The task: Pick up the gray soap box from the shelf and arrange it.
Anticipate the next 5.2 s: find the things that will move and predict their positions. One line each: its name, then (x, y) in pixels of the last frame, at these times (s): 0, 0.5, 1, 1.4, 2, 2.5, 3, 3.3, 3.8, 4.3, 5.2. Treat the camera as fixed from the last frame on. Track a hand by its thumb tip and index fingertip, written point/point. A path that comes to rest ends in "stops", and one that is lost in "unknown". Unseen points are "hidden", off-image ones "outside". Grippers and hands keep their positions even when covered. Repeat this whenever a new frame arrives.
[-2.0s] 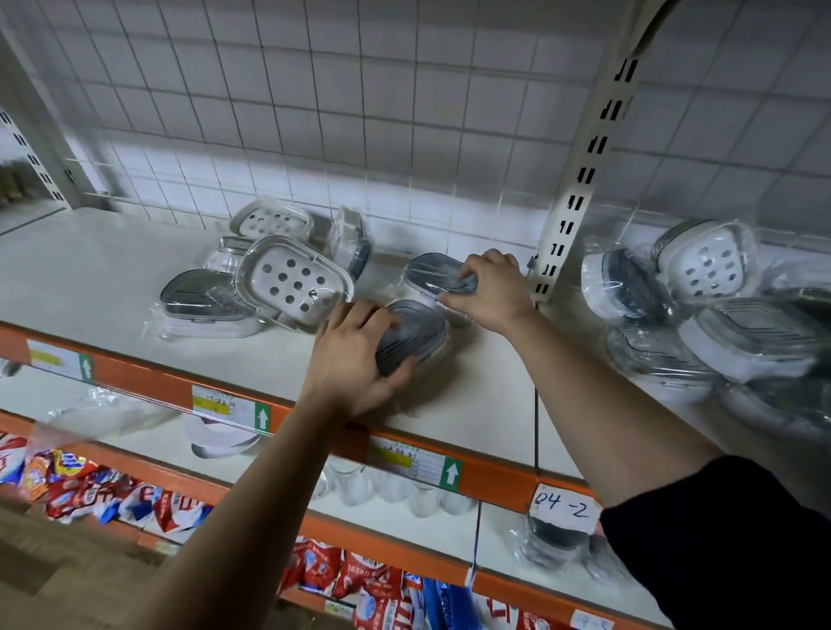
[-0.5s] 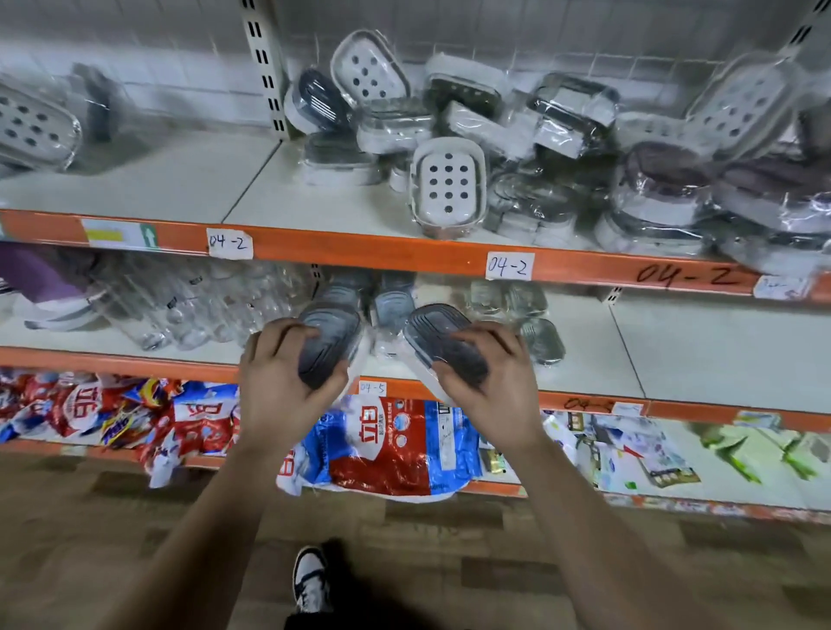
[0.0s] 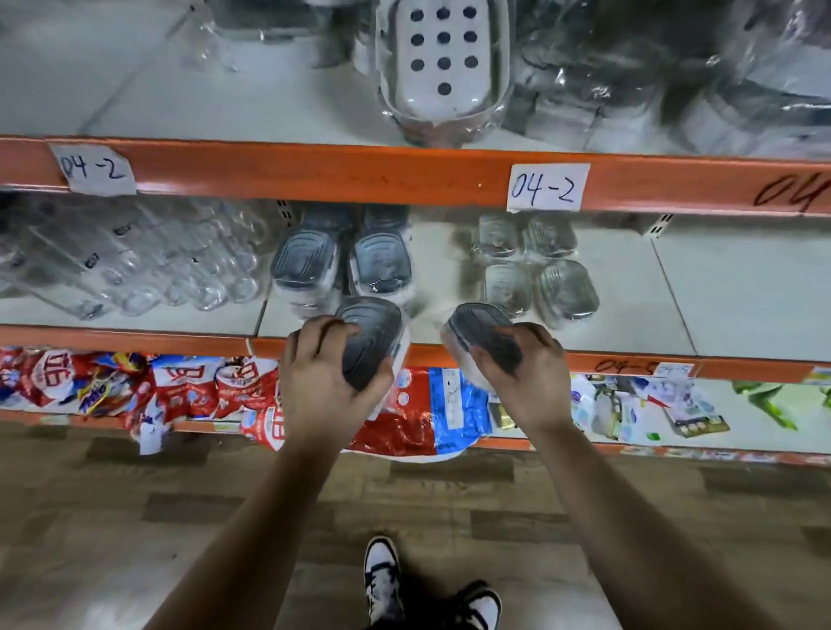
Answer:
blue-gray lidded soap box: (370, 343) (390, 358) (392, 354) (391, 353) (401, 355) (439, 332) (448, 303) (447, 286) (453, 293) (453, 293) hidden
blue-gray lidded soap box: (482, 342) (451, 287) (440, 244) (436, 244) (437, 233) (444, 237) (444, 237) (444, 237) (444, 237) (444, 237) hidden
left hand: (381, 359)/(353, 338) (403, 374)/(378, 355) (402, 371)/(385, 351) (400, 371)/(384, 354) (411, 372)/(394, 355) (460, 343)/(433, 338) (462, 326)/(441, 307) (444, 334)/(437, 314) (468, 338)/(453, 339) (414, 283)/(400, 302) outside
right hand: (478, 345)/(494, 338) (447, 284)/(463, 289) (427, 238)/(448, 242) (423, 253)/(440, 252) (437, 246)/(442, 244) (514, 309)/(507, 302) (546, 351)/(536, 344) (542, 365)/(533, 357) (550, 358)/(544, 346) (547, 257)/(542, 285) outside

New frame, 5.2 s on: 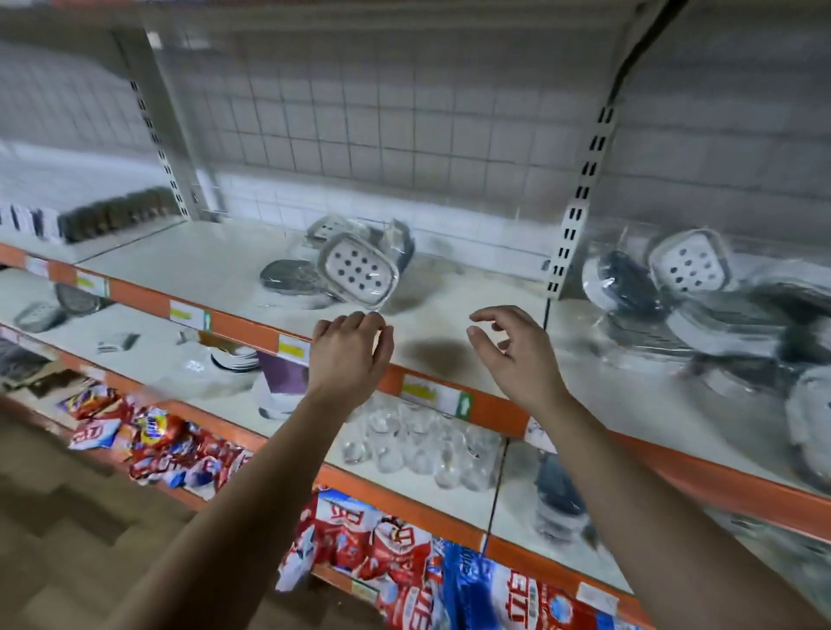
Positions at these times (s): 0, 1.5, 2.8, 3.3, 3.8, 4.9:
light gray lidded soap box: (357, 270) (395, 287) (423, 297) (441, 300) (526, 328) outside
light gray lidded soap box: (293, 282) (293, 282) (320, 291) (363, 300) (439, 316) outside
left hand: (383, 327)/(374, 339) (336, 313)/(338, 325) (331, 305)/(316, 289) (360, 314)/(359, 295) (438, 333)/(431, 314) outside
right hand: (471, 328)/(469, 319) (430, 258)/(426, 271) (421, 315)/(437, 302) (434, 317)/(452, 298) (522, 330)/(542, 317) outside

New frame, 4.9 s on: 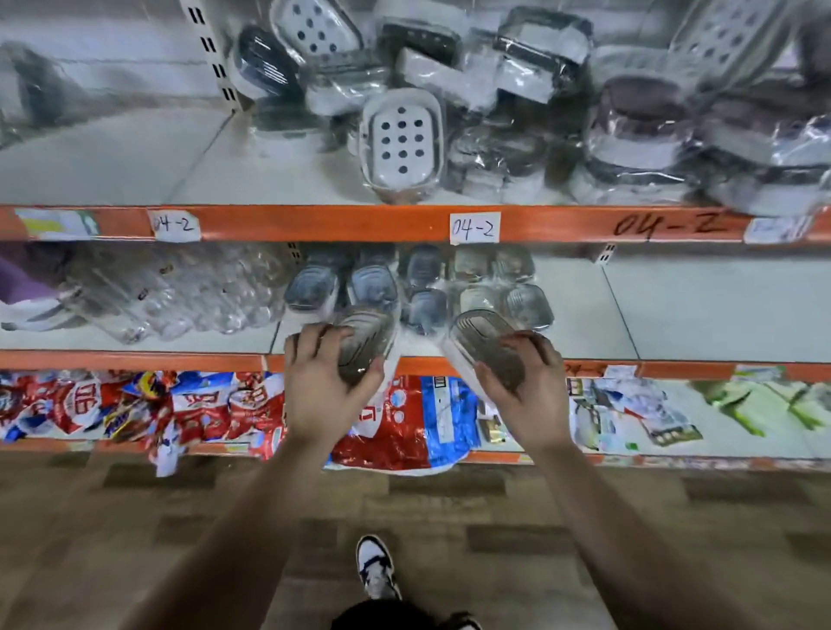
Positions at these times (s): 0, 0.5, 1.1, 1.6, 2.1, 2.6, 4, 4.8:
light gray lidded soap box: (484, 347) (545, 341) (568, 339) (560, 315) (535, 296) (542, 295) hidden hidden
light gray lidded soap box: (365, 340) (479, 309) (485, 296) (485, 300) (485, 300) (485, 300) hidden hidden
left hand: (373, 358)/(349, 340) (491, 322)/(467, 310) (506, 305)/(478, 299) (486, 347)/(479, 351) (478, 354)/(470, 363) (496, 355)/(483, 363) (52, 203)/(66, 224) outside
right hand: (482, 361)/(496, 345) (538, 348)/(553, 342) (567, 346)/(578, 339) (553, 324)/(566, 316) (528, 295)/(538, 291) (555, 318)/(552, 314) (171, 141)/(195, 156) outside

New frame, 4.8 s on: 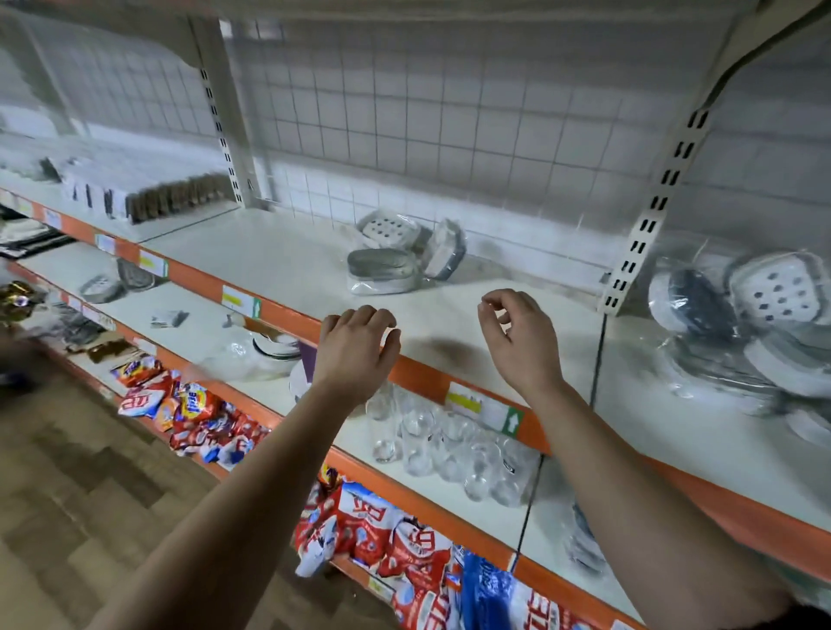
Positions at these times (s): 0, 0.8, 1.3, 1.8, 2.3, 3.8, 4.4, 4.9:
light gray lidded soap box: (383, 269) (387, 274) (359, 268) (358, 266) (360, 266) (433, 299) (648, 497) outside
blue-gray lidded soap box: (443, 249) (443, 249) (443, 249) (437, 250) (431, 251) (505, 315) outside outside
left hand: (392, 332)/(385, 332) (372, 270)/(371, 265) (354, 267)/(346, 260) (353, 265)/(346, 259) (353, 265)/(346, 259) (422, 306)/(419, 294) (646, 543)/(624, 488) outside
right hand: (483, 307)/(482, 305) (468, 251)/(467, 259) (469, 238)/(476, 243) (447, 236)/(450, 252) (443, 238)/(445, 250) (487, 316)/(513, 306) outside outside

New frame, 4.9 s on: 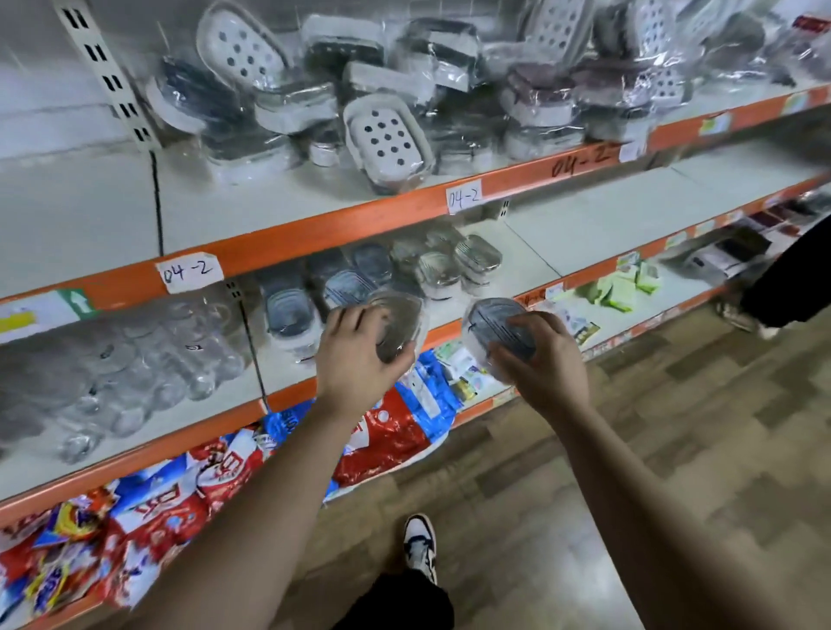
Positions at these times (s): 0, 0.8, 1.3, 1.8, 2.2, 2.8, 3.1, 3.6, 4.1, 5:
light gray lidded soap box: (393, 325) (446, 267) (442, 254) stops
blue-gray lidded soap box: (499, 331) (511, 277) (515, 294) (504, 312) (470, 320) (411, 291) (402, 297) (407, 285) (410, 283) (394, 282)
left hand: (406, 341)/(384, 324) (465, 274)/(444, 272) (464, 255)/(444, 256) (465, 256)/(450, 259) (413, 317)/(409, 321) (381, 353)/(374, 364) (378, 357)/(373, 367) (376, 366)/(372, 373) (375, 372)/(373, 374) (381, 373)/(379, 377)
right hand: (494, 345)/(508, 321) (508, 293)/(517, 280) (515, 305)/(517, 297) (508, 323)/(507, 315) (478, 329)/(476, 318) (421, 288)/(422, 289) (412, 293)/(412, 295) (405, 293)/(416, 288) (407, 289)/(417, 287) (390, 286)/(394, 288)

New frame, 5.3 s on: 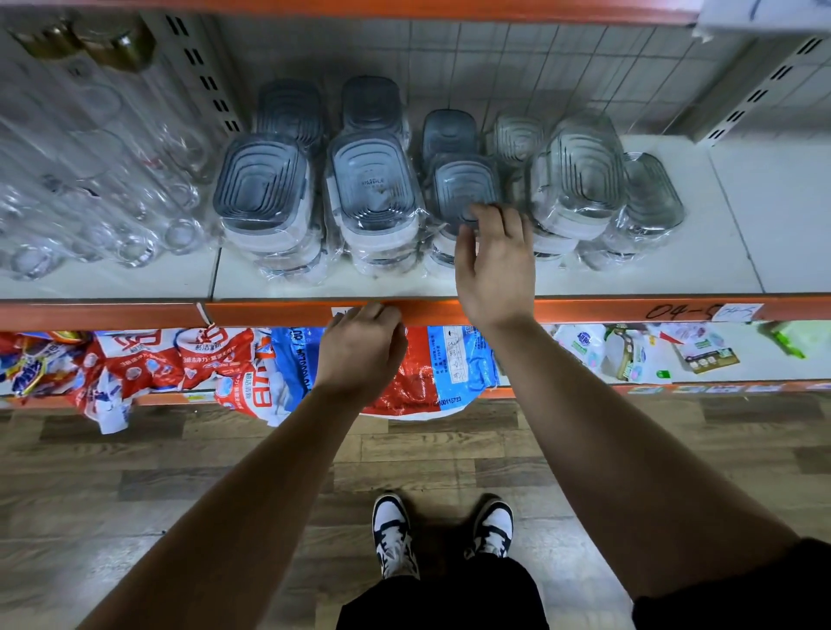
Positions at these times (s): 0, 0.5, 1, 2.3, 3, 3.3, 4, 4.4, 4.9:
blue-gray lidded soap box: (464, 194) (526, 197) hidden hidden hidden hidden hidden hidden hidden
left hand: (397, 326)/(391, 332) (492, 322)/(468, 332) outside outside outside outside outside outside outside
right hand: (470, 227)/(471, 216) (606, 256)/(582, 254) unknown

